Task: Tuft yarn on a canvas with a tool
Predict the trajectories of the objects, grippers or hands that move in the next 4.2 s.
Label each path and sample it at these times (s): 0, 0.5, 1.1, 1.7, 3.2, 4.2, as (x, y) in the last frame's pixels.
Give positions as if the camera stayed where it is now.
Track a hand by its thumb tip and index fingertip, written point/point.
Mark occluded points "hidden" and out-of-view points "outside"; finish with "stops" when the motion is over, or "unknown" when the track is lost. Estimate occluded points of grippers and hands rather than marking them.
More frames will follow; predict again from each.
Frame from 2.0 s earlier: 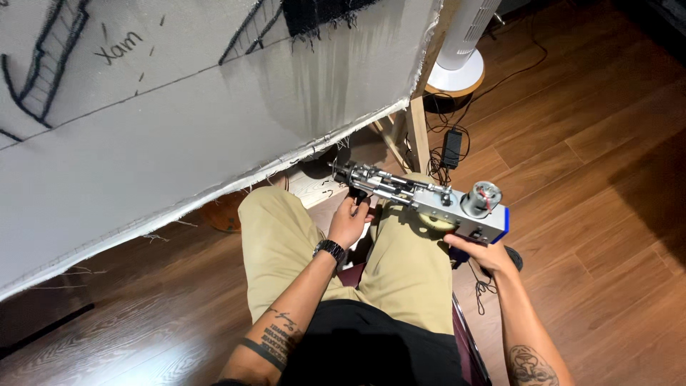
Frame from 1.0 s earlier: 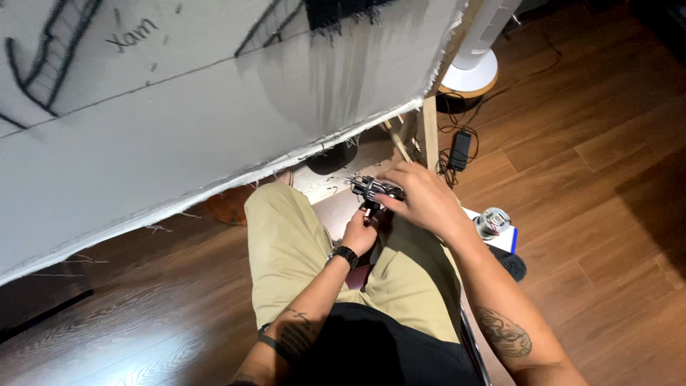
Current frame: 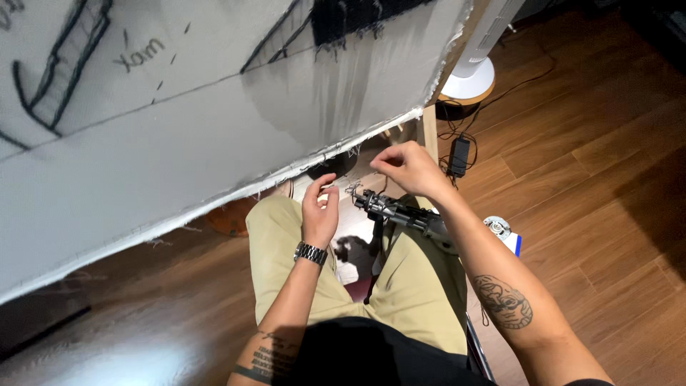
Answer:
black yarn strand: (384, 182) (372, 178) (360, 170) (373, 181) (366, 191) (360, 194)
left hand: (337, 192)/(335, 176) (369, 166)/(370, 160) (365, 167)/(358, 158) (364, 168)/(370, 161) (357, 204)/(358, 197) (357, 201)/(355, 185)
right hand: (373, 166)/(369, 165) (409, 108)/(402, 107) outside/(480, 2) (373, 178)/(370, 180) (380, 185)/(378, 181) (364, 197)/(368, 198)

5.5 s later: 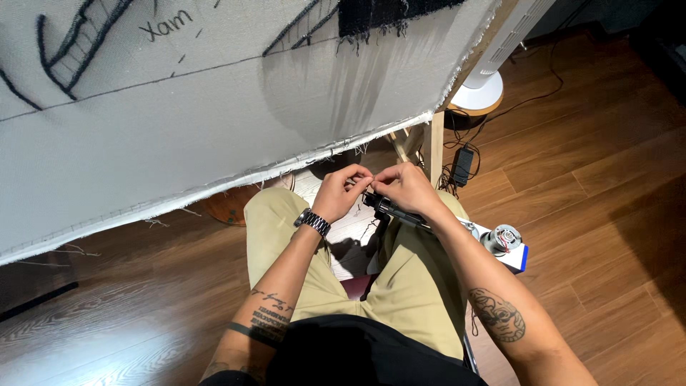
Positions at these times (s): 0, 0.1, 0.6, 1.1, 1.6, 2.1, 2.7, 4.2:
black yarn strand: (372, 184) (373, 184) (373, 188) (366, 187) (363, 195) (360, 200) (347, 194) hidden
left hand: (369, 179)/(372, 176) (370, 179)/(373, 176) (367, 188)/(373, 184) (352, 199)/(358, 184) (358, 201)/(360, 192) (354, 209)/(354, 204) (328, 195)/(329, 192) (354, 210)/(355, 208)
right hand: (370, 186)/(369, 183) (372, 187)/(371, 184) (375, 189)/(371, 187) (373, 188)/(372, 189) (366, 195)/(369, 195) (371, 200)/(369, 199) (373, 197)/(373, 196) (498, 13)/(499, 15)

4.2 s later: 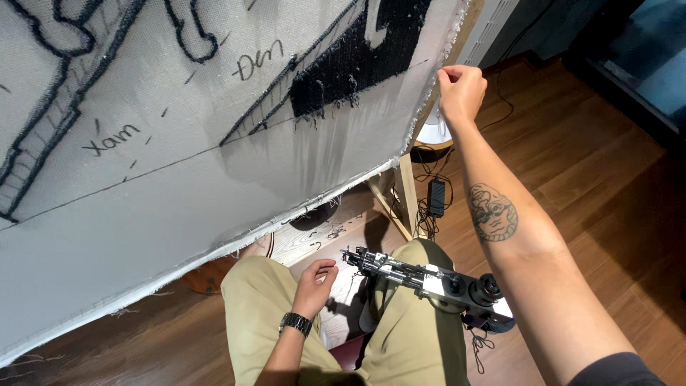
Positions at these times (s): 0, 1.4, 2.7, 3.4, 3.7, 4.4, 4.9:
tufting gun: (437, 284) (443, 287) (407, 235) (413, 242) (408, 243) (368, 233) (352, 226)
black yarn strand: hidden hidden (352, 246) (357, 252) (349, 260) (325, 279) (325, 279)
left hand: (335, 268)/(336, 265) (370, 278)/(372, 296) (339, 222)/(335, 212) (361, 210)/(364, 211) (364, 213)/(361, 216) (303, 193)/(287, 212) (285, 183)/(270, 199)
right hand: (440, 70)/(441, 72) (456, 312)/(468, 283) (421, 279)/(427, 298) (441, 284)/(458, 294) (442, 285)/(459, 297) (391, 280)/(393, 277) (367, 279)/(376, 253)

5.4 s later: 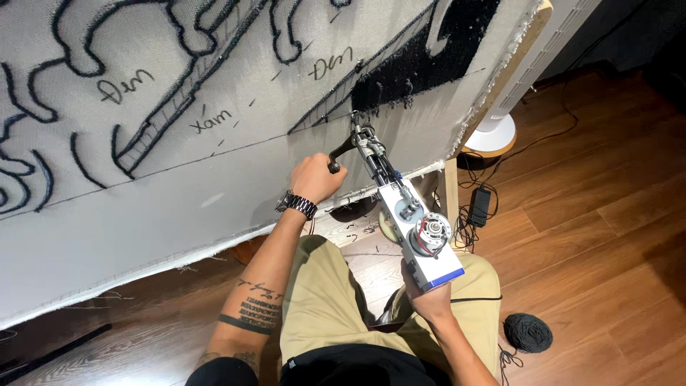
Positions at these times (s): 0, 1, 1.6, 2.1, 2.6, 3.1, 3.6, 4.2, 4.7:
tufting gun: (404, 207) (405, 209) (402, 207) (402, 205) (394, 195) (388, 187) (385, 186) (386, 184) (387, 177)
left hand: (340, 169)/(327, 181) (341, 170)/(326, 182) (341, 169)/(327, 182) (341, 168)/(325, 179) (334, 158)/(320, 168) (331, 146)/(316, 157) (315, 147)/(313, 154) (317, 136)/(311, 152) (315, 129)/(310, 147)
right hand: (404, 265)/(413, 245) (401, 271)/(413, 249) (402, 270)/(414, 249) (401, 267)/(412, 248) (395, 256)/(404, 239) (391, 238)/(398, 229) (387, 240)/(392, 233) stops

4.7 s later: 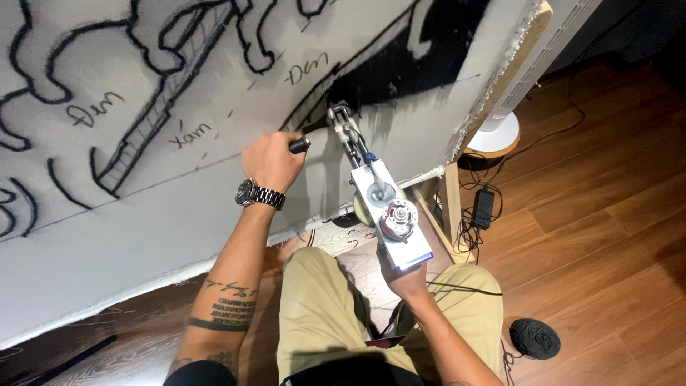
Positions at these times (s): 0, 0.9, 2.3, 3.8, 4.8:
tufting gun: (376, 188) (387, 204) (433, 226) (435, 224) (437, 217)
left hand: (299, 142)/(294, 160) (314, 165)/(309, 173) (347, 151)/(345, 133) (424, 254)/(433, 247) (428, 246)/(428, 256)
right hand: (379, 250)/(385, 244) (390, 262)/(400, 251) (435, 297)/(442, 281) (434, 293)/(433, 311) (434, 287)/(435, 308)

